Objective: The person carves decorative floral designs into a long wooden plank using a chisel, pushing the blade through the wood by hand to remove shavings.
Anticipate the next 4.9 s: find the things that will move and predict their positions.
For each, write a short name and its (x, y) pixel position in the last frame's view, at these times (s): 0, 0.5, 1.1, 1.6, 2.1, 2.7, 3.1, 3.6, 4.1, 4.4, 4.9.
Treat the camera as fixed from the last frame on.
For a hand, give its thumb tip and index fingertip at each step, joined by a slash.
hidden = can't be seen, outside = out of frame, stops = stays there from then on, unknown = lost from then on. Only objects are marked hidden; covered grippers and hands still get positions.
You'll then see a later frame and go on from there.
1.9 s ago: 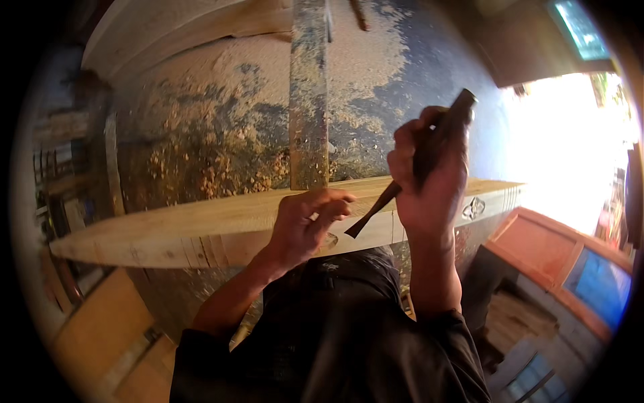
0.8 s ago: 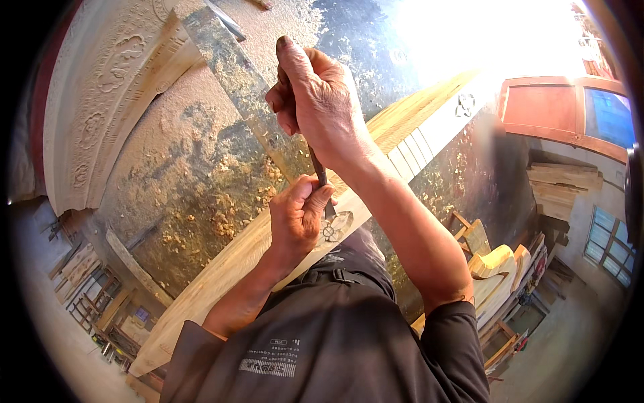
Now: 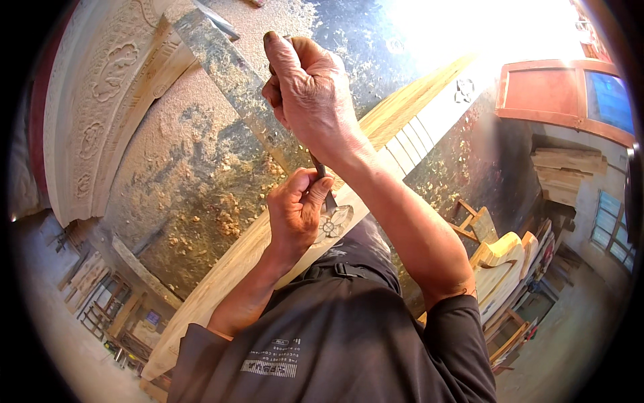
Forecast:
dark long-handled carving chisel: (315, 159) (310, 147) (305, 148) (310, 144) (313, 143) (316, 141) (310, 147) (302, 146) (299, 146) (294, 147) (306, 145)
left hand: (330, 178)/(324, 179) (322, 172)/(326, 176) (323, 176)/(321, 182) (326, 169)/(326, 173) (327, 169)/(330, 171) (327, 168)/(326, 164) (316, 171)/(323, 180) (316, 166)/(326, 173) (314, 167)/(322, 174) (306, 169)/(311, 177) (325, 168)/(325, 166)
right hand: (269, 35)/(276, 74) (256, 48)/(263, 79) (249, 62)/(256, 91) (254, 47)/(262, 80) (260, 45)/(268, 77) (267, 43)/(274, 75) (254, 55)/(262, 83) (237, 50)/(250, 83) (235, 56)/(249, 85) (227, 65)/(243, 92) (241, 61)/(249, 93)

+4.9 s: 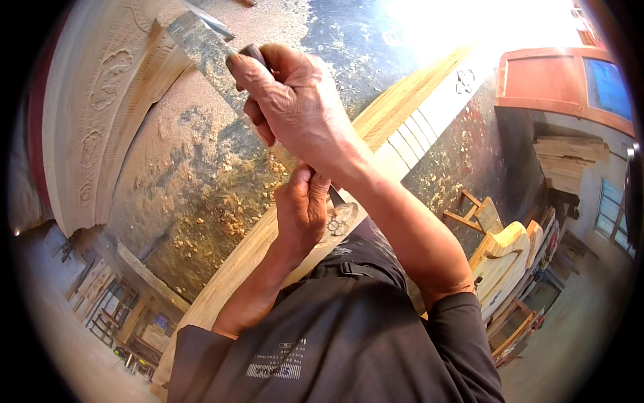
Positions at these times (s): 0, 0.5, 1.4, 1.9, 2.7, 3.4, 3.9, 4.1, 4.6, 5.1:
dark long-handled carving chisel: (307, 144) (342, 137) (345, 133) (332, 140) (353, 135) (356, 138) (350, 141) (348, 144) (347, 144) (341, 144)
left hand: (327, 167)/(327, 164) (351, 157)/(350, 165) (351, 141)/(356, 144) (347, 151)/(344, 152) (355, 153)/(356, 158) (361, 153)/(356, 159) (356, 151)/(351, 157) (351, 152)/(352, 158) (350, 152)/(351, 159) (345, 152)/(345, 153)
right hand: (235, 61)/(245, 94) (341, 8)/(317, 55) (335, 16)/(319, 54) (308, 31)/(302, 73) (361, 15)/(344, 62) (367, 18)/(347, 61) (352, 21)/(339, 62) (344, 25)/(336, 65) (351, 22)/(333, 65) (344, 30)/(331, 68)

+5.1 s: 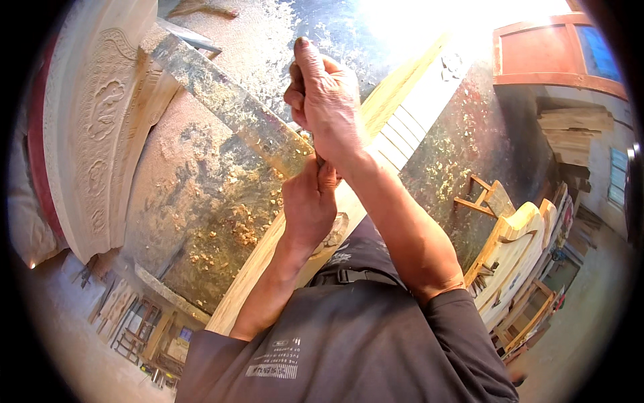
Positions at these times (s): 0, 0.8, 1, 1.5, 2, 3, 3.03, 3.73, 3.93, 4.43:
dark long-handled carving chisel: (320, 156) (315, 153) (315, 153) (315, 153) (313, 152) (320, 156) (320, 156) (430, 142) (371, 142) (321, 152)
left hand: (328, 162)/(330, 162) (324, 165)/(332, 172) (328, 165)/(331, 179) (322, 160)/(328, 157) (323, 156)/(329, 160) (327, 166)/(334, 166) (327, 166)/(334, 166) (291, 223)/(284, 212) (248, 185)/(258, 179) (336, 178)/(335, 175)
right hand: (301, 40)/(295, 82) (280, 32)/(279, 78) (280, 33)/(281, 80) (275, 36)/(279, 76) (279, 38)/(271, 76) (293, 36)/(288, 81) (295, 36)/(289, 81) (501, 42)/(453, 58) (406, 19)/(369, 64) (286, 32)/(283, 78)

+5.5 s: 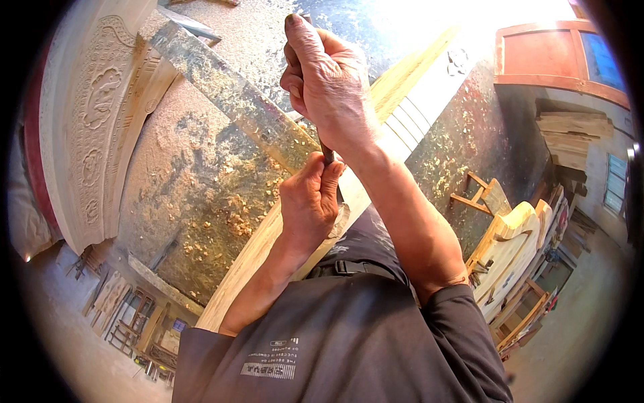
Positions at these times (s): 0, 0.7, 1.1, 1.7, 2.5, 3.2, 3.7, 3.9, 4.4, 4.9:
dark long-handled carving chisel: (325, 147) (327, 144) (328, 142) (320, 147) (326, 146) (330, 146) (323, 138) (333, 132) (409, 126) (326, 143)
left hand: (340, 160)/(331, 171) (340, 160)/(334, 167) (339, 162)/(334, 165) (336, 166)/(333, 169) (339, 166)/(338, 167) (342, 161)/(334, 168) (333, 167)/(333, 177) (332, 166)/(336, 179) (305, 176)/(309, 173) (337, 180)/(333, 167)
right hand: (291, 20)/(290, 61) (302, 19)/(297, 60) (308, 21)/(302, 62) (280, 20)/(282, 65) (293, 17)/(285, 64) (311, 17)/(304, 64) (322, 7)/(305, 55) outside/(319, 49) (468, 17)/(418, 40) (310, 9)/(295, 60)

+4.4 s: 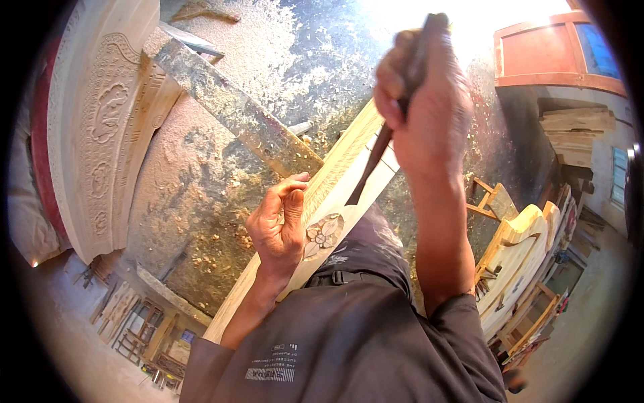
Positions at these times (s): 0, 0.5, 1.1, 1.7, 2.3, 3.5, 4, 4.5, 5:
dark long-handled carving chisel: (385, 136) (315, 156) (311, 159) (317, 158) (315, 145) (317, 155) (328, 151) (324, 147) (315, 154)
left hand: (300, 188)/(304, 185) (331, 192)/(327, 179) (330, 189)/(326, 181) (332, 185)/(327, 180) (306, 187)/(317, 186) (326, 187)/(321, 177) (333, 186)/(326, 174) (321, 184)/(319, 174) (330, 188)/(322, 172)
right hand: (436, 21)/(389, 51) (287, 33)/(279, 81) (273, 40)/(270, 87) (288, 39)/(284, 88) (320, 28)/(298, 61) (288, 40)/(282, 87) (316, 38)/(305, 76) (319, 25)/(301, 69) (282, 42)/(283, 87)

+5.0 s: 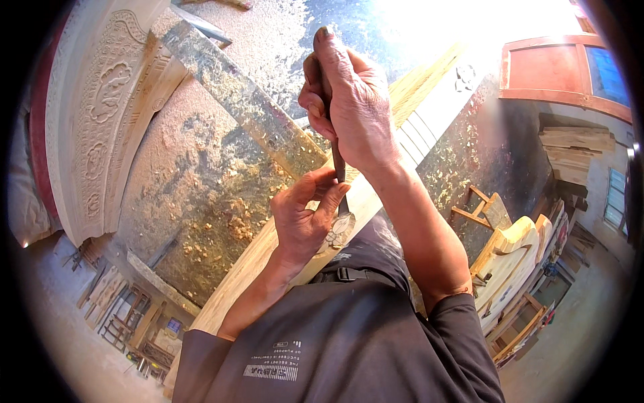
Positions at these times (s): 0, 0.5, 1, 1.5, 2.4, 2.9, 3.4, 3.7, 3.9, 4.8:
dark long-handled carving chisel: (337, 151) (340, 150) (336, 149) (336, 140) (317, 160) (308, 163) (329, 152) (331, 153) (334, 151) (408, 148)
left hand: (344, 186)/(337, 169) (346, 185)/(339, 170) (344, 180)/(336, 170) (312, 173)/(323, 167) (338, 181)/(329, 170) (327, 177)/(320, 172) (337, 185)/(331, 175) (339, 185)/(332, 174) (340, 184)/(333, 174) (315, 172)/(319, 162)
right hand: (322, 32)/(314, 78) (337, 31)/(320, 74) (327, 37)/(315, 75) (319, 14)/(305, 60) (281, 39)/(276, 89) (255, 61)/(253, 101) (300, 33)/(293, 77) (311, 32)/(298, 80) (322, 32)/(308, 79) (439, 54)/(416, 75)

